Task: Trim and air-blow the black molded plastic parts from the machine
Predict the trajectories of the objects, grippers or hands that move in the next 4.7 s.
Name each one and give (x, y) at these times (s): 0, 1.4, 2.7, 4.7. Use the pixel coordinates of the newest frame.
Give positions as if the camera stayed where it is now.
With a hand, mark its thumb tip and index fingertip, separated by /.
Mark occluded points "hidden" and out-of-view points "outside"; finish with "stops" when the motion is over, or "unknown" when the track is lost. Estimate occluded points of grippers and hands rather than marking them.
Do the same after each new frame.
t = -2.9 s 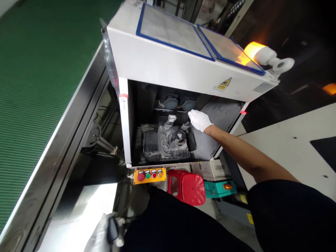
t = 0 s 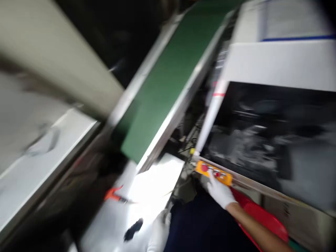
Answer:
black molded plastic part: (129, 235) outside outside hidden
black molded plastic part: (138, 225) (138, 225) (122, 223) (102, 249)
red air blow gun with hose: (113, 195) (93, 216) (96, 219) (96, 219)
left hand: (167, 214)/(169, 210) outside/(114, 251) outside outside

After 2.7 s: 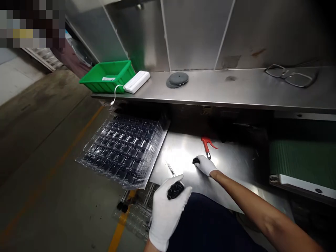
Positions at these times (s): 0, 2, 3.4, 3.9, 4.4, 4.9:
black molded plastic part: (175, 190) (172, 197) (202, 199) (185, 187) (189, 183) (181, 185)
slim trimming knife: (171, 169) hidden (236, 188) (228, 166) (226, 174) (221, 172)
left hand: (188, 188)/(184, 179) (184, 189)/(181, 178) (195, 194)/(195, 170) (194, 186)/(188, 172) (194, 188)/(193, 174) (184, 182)/(180, 168)

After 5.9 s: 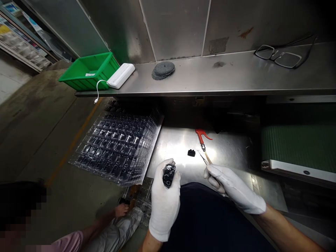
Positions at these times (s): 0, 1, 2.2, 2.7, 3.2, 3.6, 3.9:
black molded plastic part: (169, 175) (168, 179) (170, 174) (175, 176) (179, 178) (172, 185) (167, 188)
slim trimming knife: (205, 161) (206, 164) (212, 167) (181, 189) (187, 164) (173, 177) (188, 161)
right hand: (206, 164)/(206, 181) (205, 167)/(205, 182) (196, 178)/(195, 174) (186, 178)/(179, 173) (185, 177)/(195, 180) (174, 182)/(185, 192) (190, 166)/(198, 184)

